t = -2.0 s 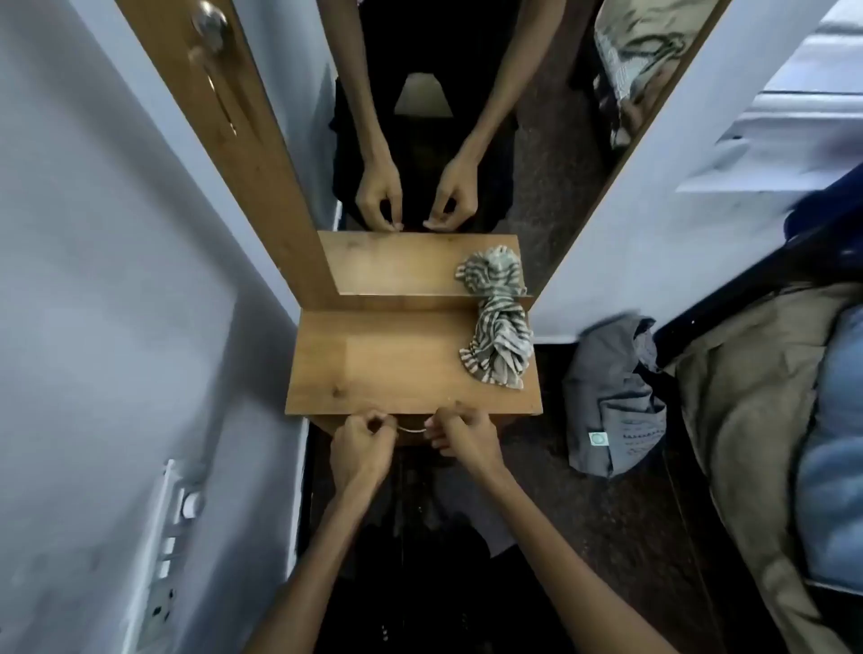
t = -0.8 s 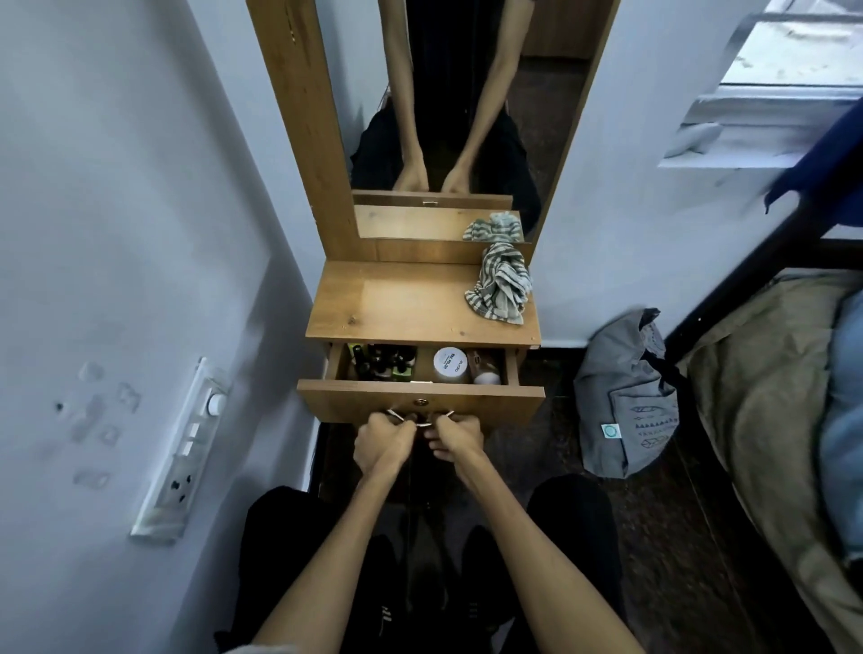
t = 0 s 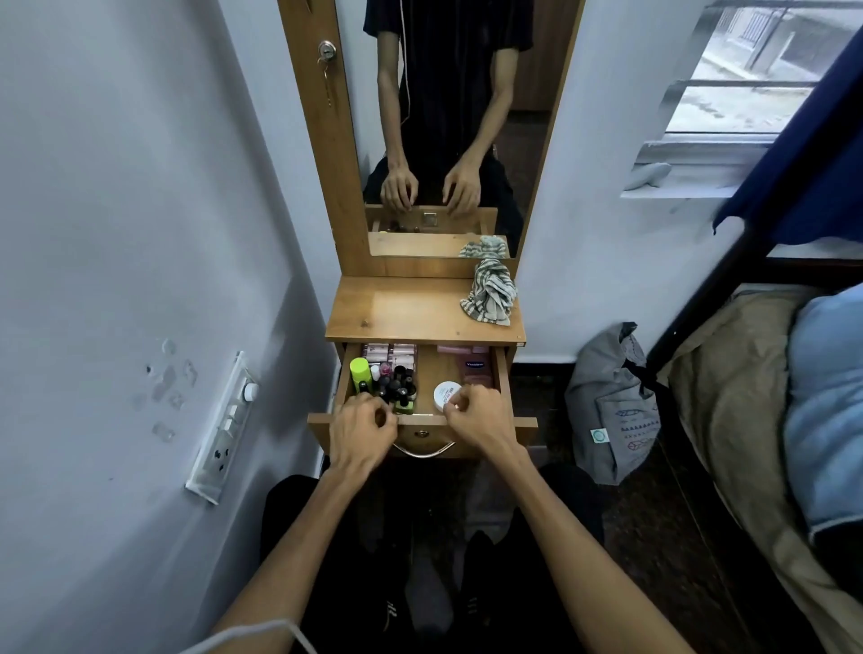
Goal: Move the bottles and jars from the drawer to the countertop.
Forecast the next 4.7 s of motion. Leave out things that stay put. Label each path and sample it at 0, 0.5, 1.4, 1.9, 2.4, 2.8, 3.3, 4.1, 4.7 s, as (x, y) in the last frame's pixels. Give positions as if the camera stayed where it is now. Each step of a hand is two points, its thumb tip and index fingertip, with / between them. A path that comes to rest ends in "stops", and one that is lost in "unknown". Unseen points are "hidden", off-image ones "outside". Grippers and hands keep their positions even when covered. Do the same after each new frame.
wooden drawer: (423, 396) (422, 408) (421, 421) stops
pale nail polish with black cap: hidden hidden (392, 438) (392, 438) (389, 438) (387, 437) (384, 437) (364, 376) (344, 281)
green nail polish with black cap: (405, 402) (405, 402) (405, 402) (405, 402) (405, 402) (392, 436) (400, 440) (398, 374) (364, 273)
left hand: (390, 413)/(389, 415) (386, 436)/(384, 442) (384, 461)/(383, 469) (383, 458)/(381, 463) (347, 442)/(345, 425) (373, 438)/(367, 424) (386, 427)/(374, 420) (364, 362)/(367, 353) (338, 267)/(343, 262)
right hand: (448, 405)/(450, 411) (450, 431)/(456, 446) (448, 447)/(461, 457) (464, 438)/(470, 430) (402, 437)/(403, 423) (401, 437)/(396, 426) (411, 434)/(404, 424) (402, 365)/(402, 363) (368, 266)/(367, 269)

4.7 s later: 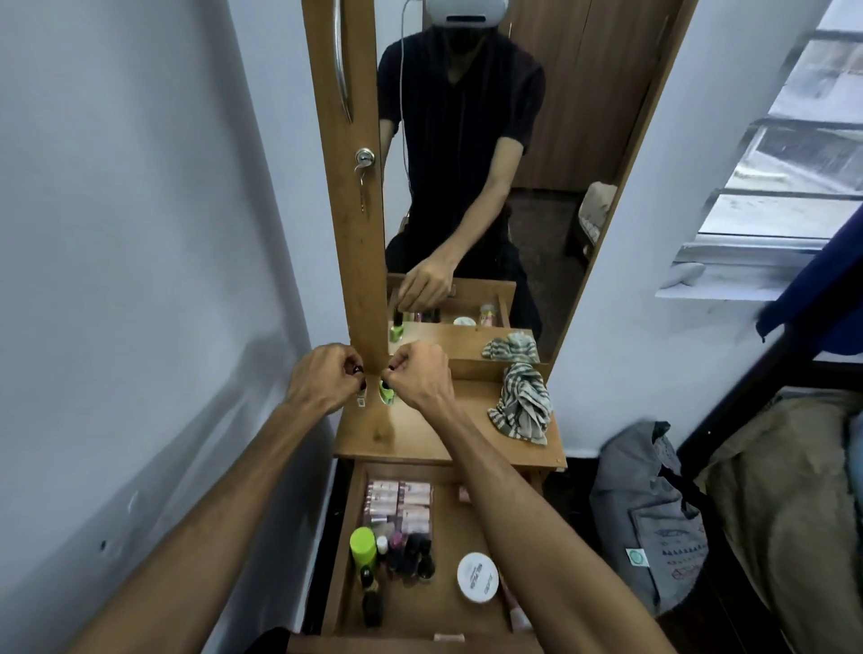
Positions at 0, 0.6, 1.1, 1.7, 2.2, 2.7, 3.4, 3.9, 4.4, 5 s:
pale nail polish with black cap: (361, 391) (359, 373) stops
green nail polish with black cap: (387, 388) (370, 372) stops
amber nail polish with black cap: (368, 583) (368, 583) (368, 583) (368, 583) (362, 579) (356, 575) (372, 456) (375, 372) (383, 372) (384, 371)
glossy black cosmetic tube: (372, 608) (372, 608) (372, 608) (372, 608) (375, 601) (377, 594) (408, 453) (403, 379) (398, 369) (398, 362)
left hand: (357, 376)/(362, 368) (357, 358)/(361, 352) (357, 361)/(351, 342) (374, 495)/(376, 490) (367, 579)/(362, 558) (368, 584)/(365, 567) (368, 449)/(368, 439) (377, 367)/(380, 360) (382, 361)/(381, 352) (380, 361)/(380, 344)
right hand: (391, 377)/(389, 379) (369, 353)/(372, 358) (376, 363)/(377, 358) (398, 488)/(393, 484) (382, 604)/(381, 585) (378, 611)/(391, 599) (410, 460)/(415, 455) (406, 380)/(407, 378) (399, 363)/(397, 356) (398, 365)/(400, 341)

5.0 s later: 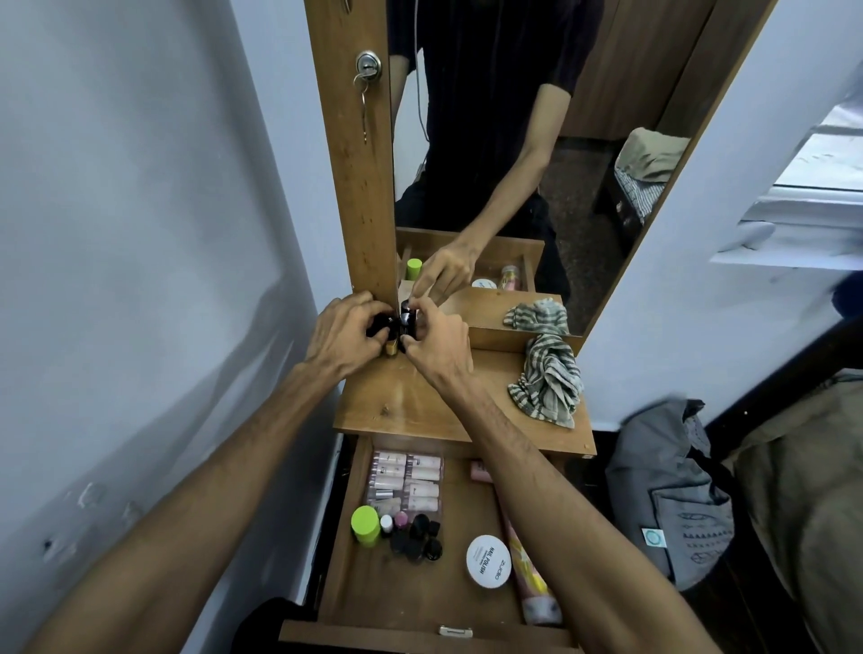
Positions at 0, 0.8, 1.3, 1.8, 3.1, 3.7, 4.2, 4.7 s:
neon green bottle: (365, 525) (365, 525) (365, 532) (359, 554) (404, 358) stops
small dark bottle with shiny cap: (414, 550) (414, 550) (424, 547) (420, 553) (439, 349) (422, 339) stops
left hand: (386, 331)/(387, 310) (368, 529)/(367, 505) (370, 553)/(369, 518) (359, 579)/(362, 548) (405, 363)/(406, 341) (409, 348)/(409, 324) (409, 351)/(405, 316) (396, 420)/(400, 418)
right hand: (408, 336)/(411, 307) (411, 512)/(404, 501) (416, 566)/(427, 548) (409, 571)/(424, 547) (441, 348)/(447, 349) (422, 334)/(429, 340) (444, 359)/(442, 352) (456, 454)/(448, 450)

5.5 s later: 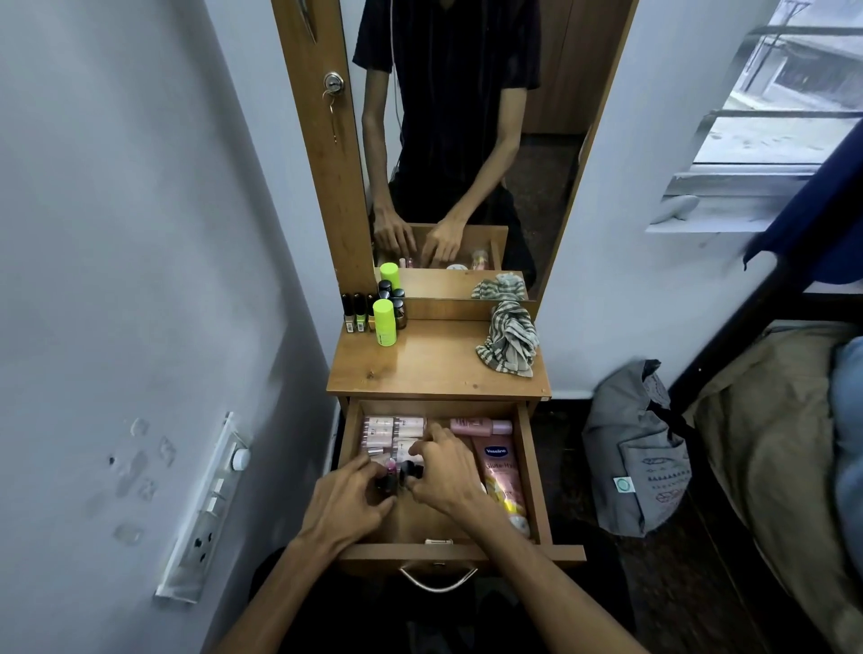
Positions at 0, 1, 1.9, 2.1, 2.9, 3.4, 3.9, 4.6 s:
brown nail polish with black cap: (386, 485) (384, 488) (357, 346) (361, 330) (367, 323) stops
grey nail polish with black cap: (409, 471) (408, 473) (408, 357) (407, 336) (402, 322) stops
left hand: (394, 499)/(386, 476) (395, 497)/(390, 478) (363, 354)/(355, 341) (364, 335)/(362, 321) (367, 324)/(365, 308) (354, 340)/(355, 320) (377, 434)/(380, 429) (382, 472)/(377, 461)
right hand: (408, 475)/(412, 449) (405, 479)/(410, 467) (402, 357)/(411, 355) (406, 336)/(410, 336) (400, 320)/(403, 318) (426, 341)/(421, 335) (431, 405)/(425, 404) (422, 484)/(423, 476)

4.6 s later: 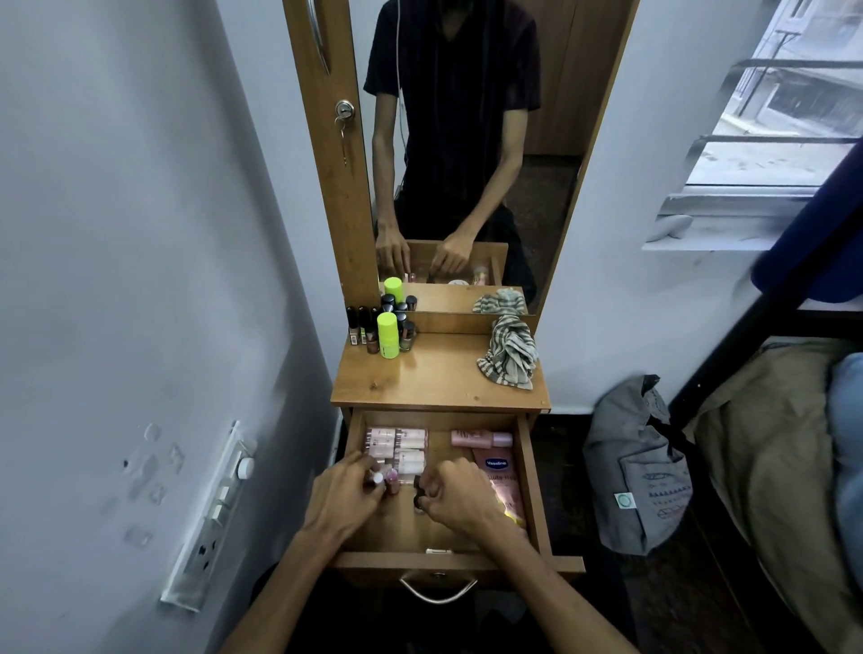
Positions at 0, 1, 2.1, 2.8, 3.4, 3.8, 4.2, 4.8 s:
dark nail polish with white cap: (378, 480) (353, 382) (359, 335) stops
small black bottle with white label: (421, 503) (396, 398) (373, 343) stops
small pink bottle: (391, 479) (391, 479) (391, 479) (391, 479) (392, 472) (385, 474) (370, 419) (358, 348)
slim clear nail polish with black cap: (418, 481) (418, 481) (418, 481) (418, 481) (418, 481) (422, 480) (422, 413) (387, 349)
left hand: (385, 480)/(380, 470) (350, 385)/(351, 379) (355, 329)/(357, 324) (360, 365)/(366, 360) (404, 478)/(402, 456) (395, 482)/(397, 472) (368, 420)/(367, 406) (354, 349)/(361, 341)
right hand: (423, 493)/(425, 485) (394, 391)/(398, 388) (370, 335)/(374, 329) (403, 387)/(398, 384) (418, 488)/(423, 477) (420, 479)/(425, 483) (417, 410)/(420, 408) (384, 343)/(383, 335)

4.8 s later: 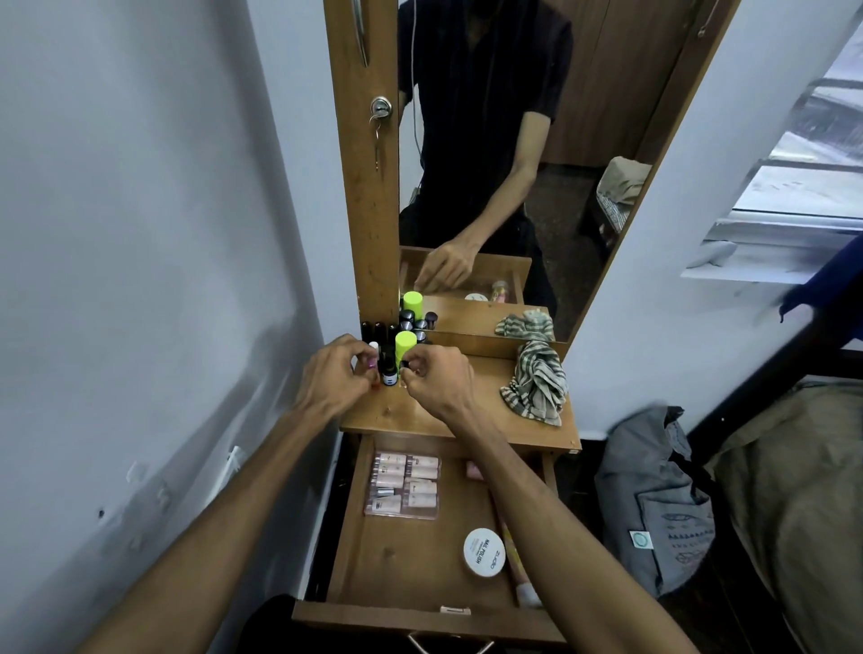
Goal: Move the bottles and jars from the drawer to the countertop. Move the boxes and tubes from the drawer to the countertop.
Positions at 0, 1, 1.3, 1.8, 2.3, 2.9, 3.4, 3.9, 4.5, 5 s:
clear box of pink lipsticks: (403, 485) (403, 485) (403, 485) (405, 484) (405, 485) (417, 485) (460, 435) (469, 398) (471, 381) (472, 379)
left hand: (369, 373)/(377, 365) (369, 369)/(369, 348) (365, 399)/(370, 391) (389, 507)/(397, 496) (380, 519)/(388, 508) (381, 515)/(389, 503) (414, 472)/(414, 461) (441, 432)/(436, 413) (445, 424)/(445, 400) (434, 465)/(443, 456)
right hand: (403, 369)/(402, 358) (420, 380)/(412, 366) (432, 410)/(424, 404) (429, 496)/(441, 496) (424, 499)/(430, 506) (440, 498)/(436, 497) (490, 453)/(490, 458) (492, 408)/(491, 417) (503, 402)/(501, 394) (508, 442)/(497, 434)

